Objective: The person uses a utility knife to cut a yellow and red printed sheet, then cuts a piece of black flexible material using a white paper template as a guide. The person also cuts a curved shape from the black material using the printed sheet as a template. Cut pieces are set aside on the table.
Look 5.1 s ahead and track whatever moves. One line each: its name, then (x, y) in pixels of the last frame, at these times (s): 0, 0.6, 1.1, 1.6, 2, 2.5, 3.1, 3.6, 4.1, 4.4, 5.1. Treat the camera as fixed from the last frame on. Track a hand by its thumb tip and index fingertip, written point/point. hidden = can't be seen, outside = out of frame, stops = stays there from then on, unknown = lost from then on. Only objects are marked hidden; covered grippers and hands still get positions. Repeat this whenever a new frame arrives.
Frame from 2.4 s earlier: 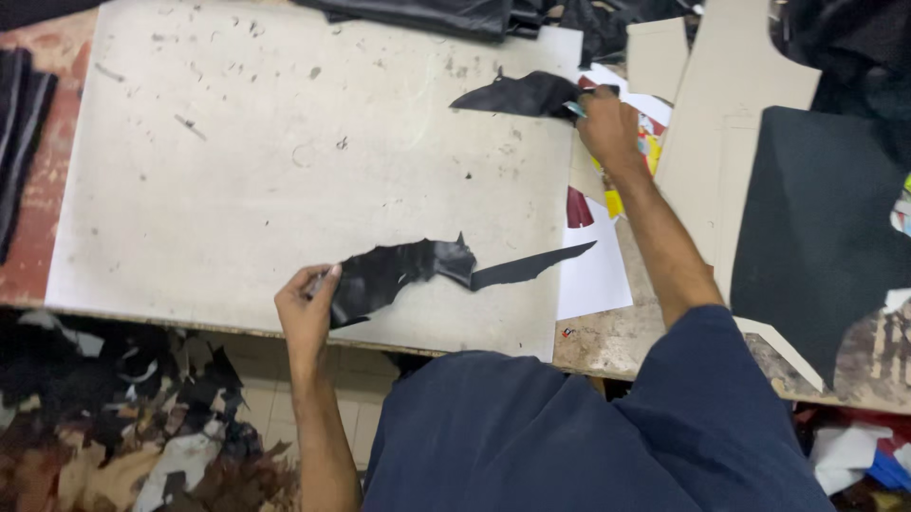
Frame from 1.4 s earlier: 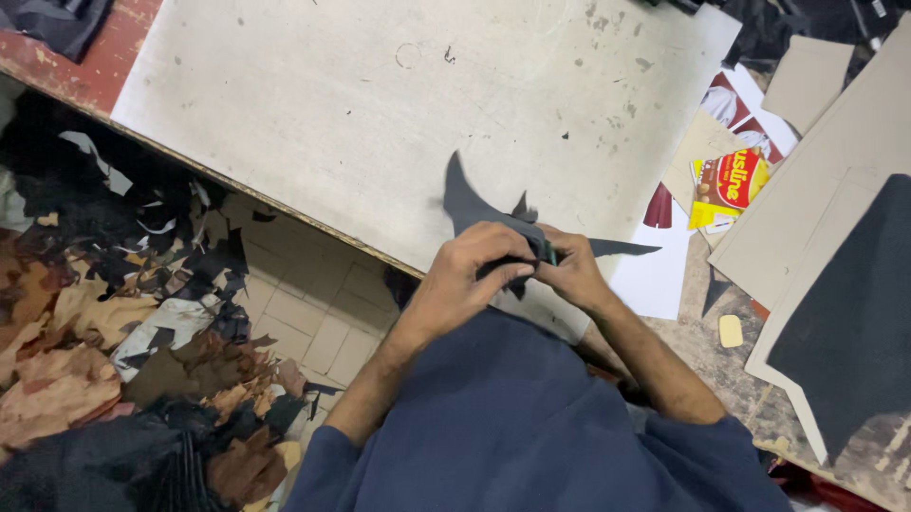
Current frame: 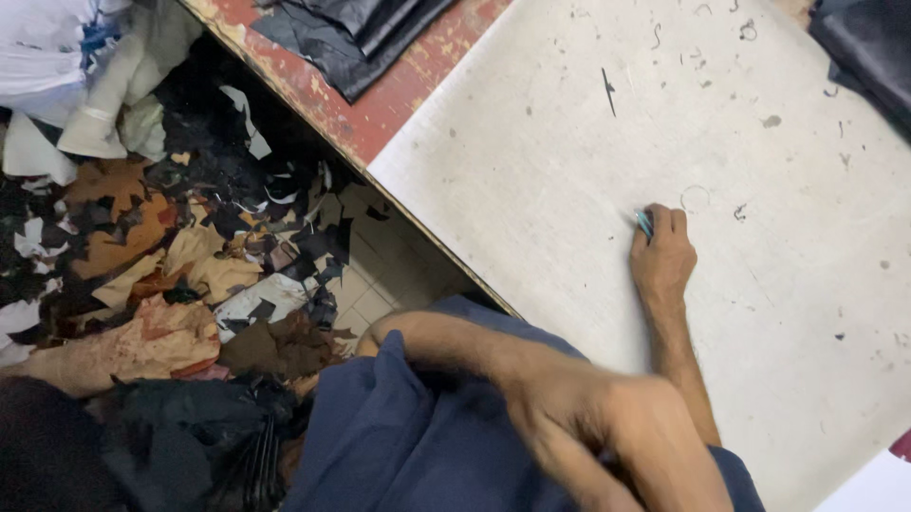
teal utility knife: (645, 223) (640, 244) (661, 318) (693, 405) (690, 221) (486, 251) (808, 435) (751, 443) (767, 470) (753, 471) (847, 505)
black leather hide: hidden outside (686, 101) (677, 231) (654, 245) (452, 198) (772, 193) (736, 247) (728, 251) (696, 262) (695, 263)
left hand: (625, 503)/(676, 506) outside (701, 230)/(726, 204) (582, 286)/(605, 229) (550, 247)/(553, 228) (306, 137)/(276, 120) (779, 131)/(859, 37) (580, 107)/(565, 52) (513, 104)/(499, 91) (476, 127)/(452, 106) (667, 405)/(714, 372)
right hand: (644, 223)/(646, 210) (643, 237)/(652, 220) (713, 298)/(706, 262) (698, 370)/(710, 365) (693, 226)/(730, 192) (479, 272)/(481, 236) (829, 439)/(881, 409) (773, 443)/(822, 449) (785, 463)/(812, 456) (771, 464)/(798, 456) (703, 351)/(763, 338)

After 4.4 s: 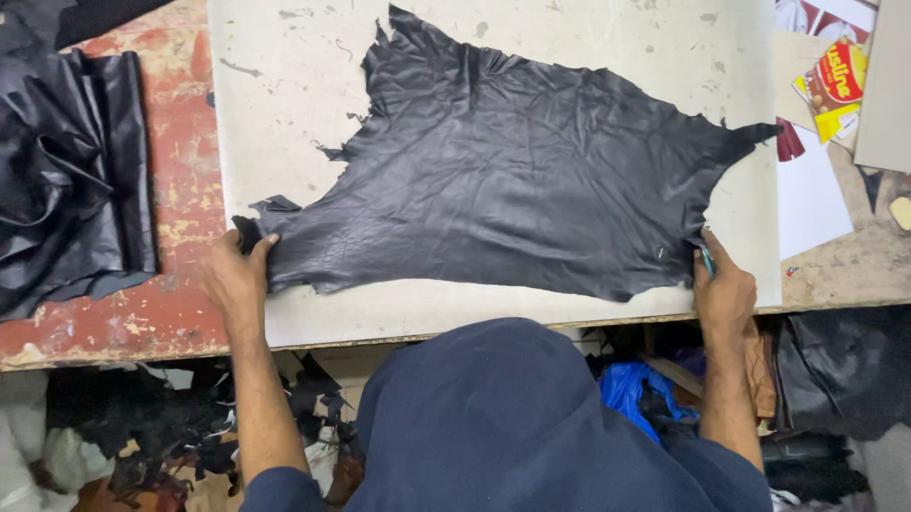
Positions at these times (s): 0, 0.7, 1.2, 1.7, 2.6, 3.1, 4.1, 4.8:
teal utility knife: (707, 260) (799, 215) stops
black leather hide: (505, 178) (505, 180) (515, 165) (504, 169) (550, 178) stops
off-white paper template: outside outside outside outside outside outside outside (843, 95)
left hand: (272, 237)/(240, 240) (598, 285)/(601, 232) (525, 195)/(550, 145) (458, 59)/(452, 7) (551, 119)/(519, 87) (775, 260)/(750, 203) (811, 261)/(796, 219) (816, 276)/(801, 247)
right hand: (699, 252)/(708, 230) (572, 231)/(594, 185) (649, 169)/(684, 129) (543, 152)/(602, 108) (721, 240)/(757, 201) (899, 233)/(904, 205) outside (890, 247)/(872, 245)

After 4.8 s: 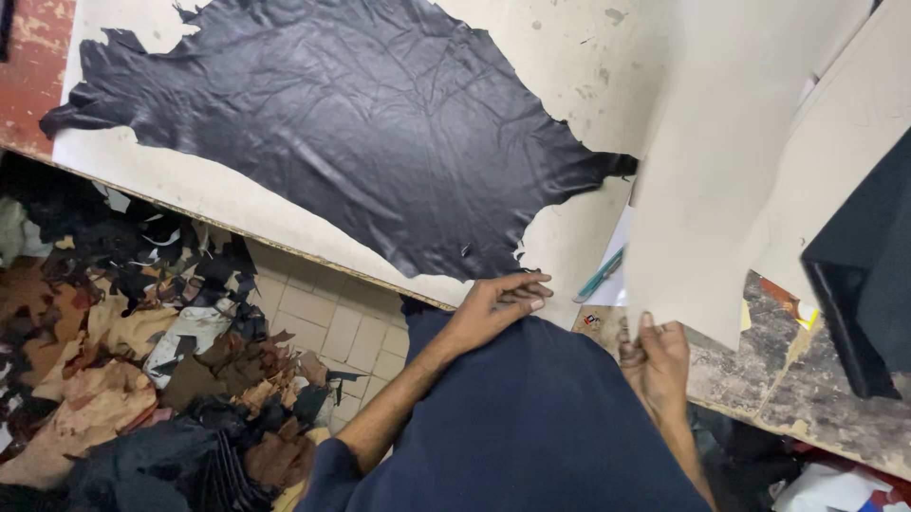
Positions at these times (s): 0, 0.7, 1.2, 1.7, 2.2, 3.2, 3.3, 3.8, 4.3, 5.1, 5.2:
black leather hide: (349, 128) (349, 128) (349, 128) (349, 128) (349, 128) (349, 128) (349, 128) (349, 128) (341, 94) (340, 87) (342, 82)
off-white paper template: (719, 156) (513, 177) (272, 178) (393, 117) (400, 111) (409, 117) (415, 122) (423, 111) (427, 112) (422, 142) (427, 134)
left hand: (537, 303)/(546, 273) (453, 249)/(447, 217) (208, 110)/(229, 90) outside/(421, 10) (297, 26)/outside (244, 48)/(244, 28) (242, 52)/(243, 35) (249, 38)/(254, 23) outside outside outside
right hand: (651, 316)/(645, 311) (528, 318)/(530, 296) (483, 295)/(482, 269) (408, 267)/(411, 233) (422, 269)/(427, 236) (419, 292)/(441, 256) (427, 294)/(448, 260) (428, 279)/(442, 248) (390, 138)/(431, 101) (381, 164)/(426, 129) (384, 156)/(431, 123)

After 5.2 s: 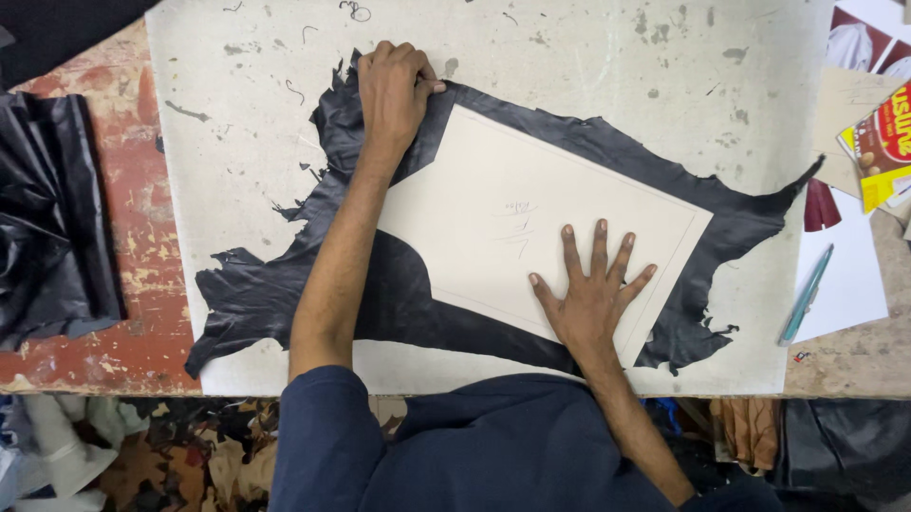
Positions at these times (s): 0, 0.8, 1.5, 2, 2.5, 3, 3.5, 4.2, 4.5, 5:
teal utility knife: (806, 294) (806, 294) (806, 294) (806, 294) (806, 294) (806, 294) (806, 294) (812, 275) outside (490, 101)
off-white paper template: (548, 232) (536, 229) (522, 224) (526, 221) (527, 217) (543, 227) (554, 231) (546, 222) (546, 217) (555, 220)
left hand: (443, 81)/(427, 81) (480, 172)/(466, 116) (461, 172)/(454, 105) (481, 184)/(452, 104) (513, 192)/(467, 115) (557, 192)/(483, 123) (562, 192)/(500, 135) (565, 196)/(500, 137) (566, 195)/(500, 138) (542, 205)/(480, 114)
right hand: (531, 279)/(568, 231) (521, 271)/(560, 224) (504, 267)/(542, 222) (510, 263)/(547, 217) (516, 262)/(551, 217) (532, 259)/(566, 213) (564, 345)/(585, 298) (796, 293)/(819, 289) (891, 291)/outside (516, 115)/(500, 92)

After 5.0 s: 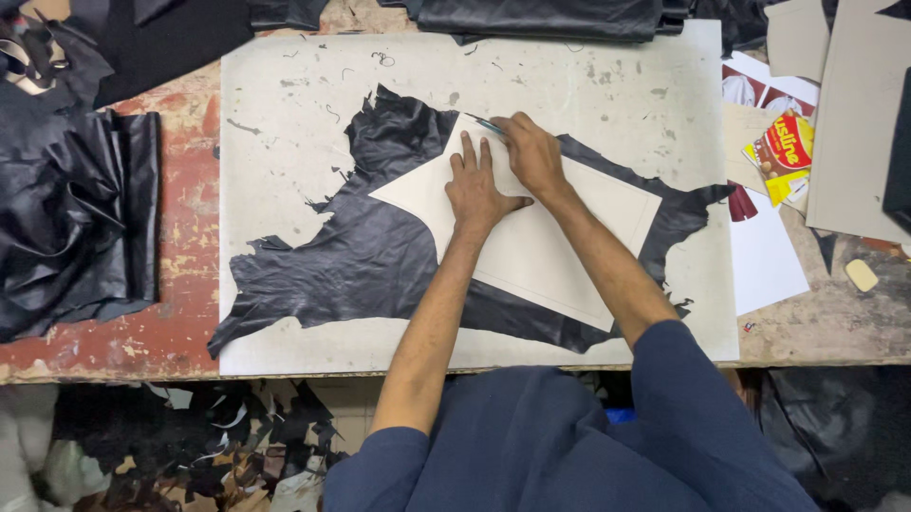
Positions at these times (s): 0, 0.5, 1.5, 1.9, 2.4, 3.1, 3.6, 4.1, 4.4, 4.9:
teal utility knife: (490, 127) (474, 118) (756, 239) (673, 226) (654, 227) (666, 224) (676, 222) (399, 179) (415, 165) (466, 140)
off-white paper template: (541, 220) (536, 221) (531, 222) (517, 219) (512, 218) (519, 220) (533, 218) (534, 219) (529, 211) (530, 211)
thin black leather strip: hidden hidden (681, 193) (681, 193) (681, 193) (669, 259) hidden hidden hidden hidden
left hand: (530, 209)/(480, 139) (528, 207)/(469, 125) (521, 209)/(467, 128) (554, 208)/(585, 188) (571, 298)/(596, 224) (579, 298)/(603, 222) (467, 220)/(443, 193) (462, 223)/(427, 196) stops
right hand: (509, 136)/(497, 119) (476, 123)/(471, 107) (723, 231)/(709, 217) (678, 227)/(685, 214) (646, 232)/(656, 224) (690, 384)/(691, 385) (678, 229)/(669, 212) (411, 177)/(399, 170) (402, 180)/(391, 176) (446, 160)/(434, 155)

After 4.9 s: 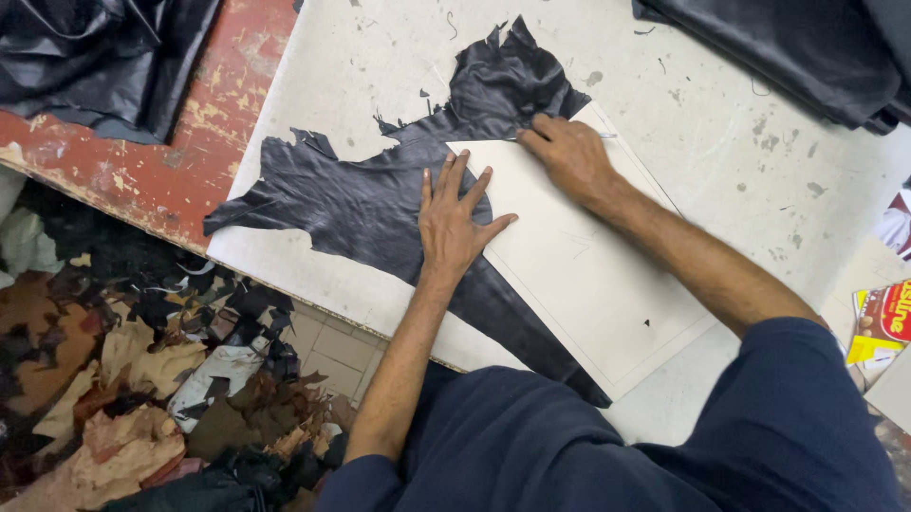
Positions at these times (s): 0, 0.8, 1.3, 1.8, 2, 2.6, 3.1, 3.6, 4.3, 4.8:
teal utility knife: (567, 137) (633, 77) (605, 226) (703, 362) (676, 356) (675, 357) (528, 242) (508, 257) (483, 277) (511, 303)
off-white paper template: (591, 249) (601, 250) (599, 249) (598, 245) (593, 244) (592, 250) (602, 246) (606, 235) (611, 252) (604, 254)
left hand: (514, 219)/(490, 171) (519, 220)/(495, 172) (502, 174)/(494, 163) (470, 157)/(481, 150) (459, 160)/(475, 153) (459, 160)/(475, 154) (530, 143)/(547, 147) (561, 181)/(536, 141) (556, 177)/(560, 167) (537, 165)/(558, 169)
right hand: (532, 146)/(523, 134) (614, 104)/(605, 102) (623, 226)/(611, 209) (665, 349)/(710, 338) (648, 352)/(690, 334) (648, 353)/(693, 331) (537, 258)/(532, 232) (463, 164)/(462, 149) (477, 276)/(489, 257) (499, 299)/(493, 271)

